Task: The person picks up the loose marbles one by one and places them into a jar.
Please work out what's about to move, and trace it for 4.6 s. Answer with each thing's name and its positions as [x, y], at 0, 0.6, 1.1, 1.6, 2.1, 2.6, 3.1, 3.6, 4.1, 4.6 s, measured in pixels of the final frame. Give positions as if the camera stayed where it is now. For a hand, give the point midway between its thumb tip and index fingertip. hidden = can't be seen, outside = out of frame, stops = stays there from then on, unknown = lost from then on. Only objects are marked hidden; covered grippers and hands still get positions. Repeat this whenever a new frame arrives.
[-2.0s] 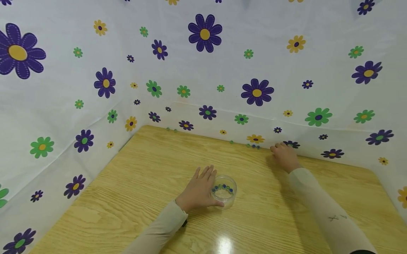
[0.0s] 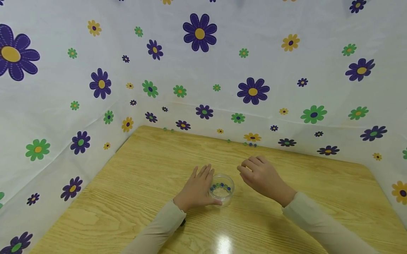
green glass marble: [241, 173] [226, 184] [222, 184] hidden hidden hidden hidden hidden hidden hidden
right hand: [231, 168] [220, 180] [216, 182] [218, 179] [229, 167] [241, 154] [247, 146] stops

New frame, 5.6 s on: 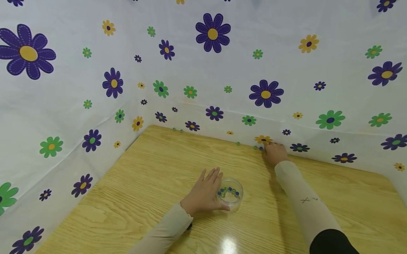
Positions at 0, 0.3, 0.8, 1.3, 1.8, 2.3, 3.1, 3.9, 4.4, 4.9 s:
blue glass marble: [265, 149] [267, 150] [270, 153] [275, 156] [279, 159] [274, 160] [262, 169] [244, 183] [237, 187] [232, 189]
right hand: [256, 149] [258, 151] [262, 154] [263, 156] [265, 156] [261, 158] [250, 166] [233, 178] [227, 183] [225, 184]

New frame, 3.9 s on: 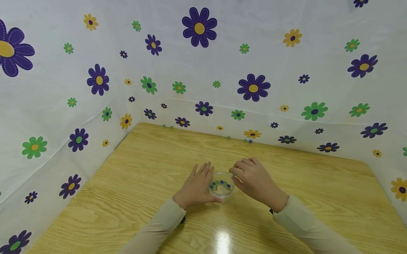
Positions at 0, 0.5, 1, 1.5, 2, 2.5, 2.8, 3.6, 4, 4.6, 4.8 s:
blue glass marble: [234, 176] [227, 181] [223, 182] [221, 186] hidden hidden hidden hidden hidden hidden hidden
right hand: [224, 172] [218, 177] [216, 178] [219, 174] [230, 165] [244, 146] [248, 140] [243, 140] [242, 139] [241, 143] [241, 143]

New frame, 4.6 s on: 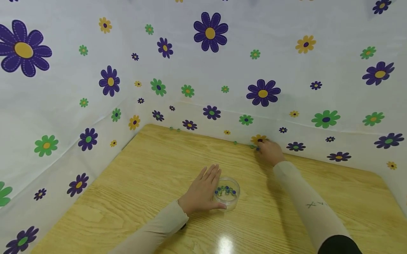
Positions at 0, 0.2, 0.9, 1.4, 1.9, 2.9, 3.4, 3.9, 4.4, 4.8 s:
blue glass marble: [258, 148] [258, 148] [258, 150] [260, 151] [264, 152] [265, 153] [254, 161] [240, 177] [234, 182] [224, 191]
green glass marble: [252, 146] [252, 146] [251, 151] [222, 137] stops
right hand: [248, 148] [248, 148] [246, 149] [249, 152] [252, 151] [252, 152] [242, 160] [231, 172] [226, 178] [227, 178]

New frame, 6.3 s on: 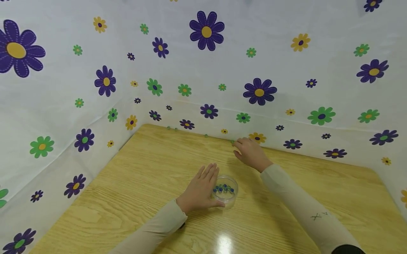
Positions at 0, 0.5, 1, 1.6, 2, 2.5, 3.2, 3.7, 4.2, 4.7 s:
green glass marble: [233, 142] [233, 142] [233, 141] [232, 142] hidden hidden hidden [243, 151] [244, 164] [237, 181]
right hand: [225, 148] [225, 142] [225, 142] [225, 142] [225, 143] [228, 144] [231, 145] [234, 149] [234, 160] [229, 176]

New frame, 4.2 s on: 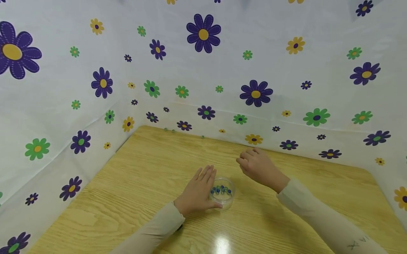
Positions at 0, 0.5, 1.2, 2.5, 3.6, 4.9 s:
green glass marble: [240, 164] [234, 181] [228, 188] hidden hidden hidden
right hand: [231, 161] [226, 177] [221, 186] [227, 180] [220, 181] [220, 181]

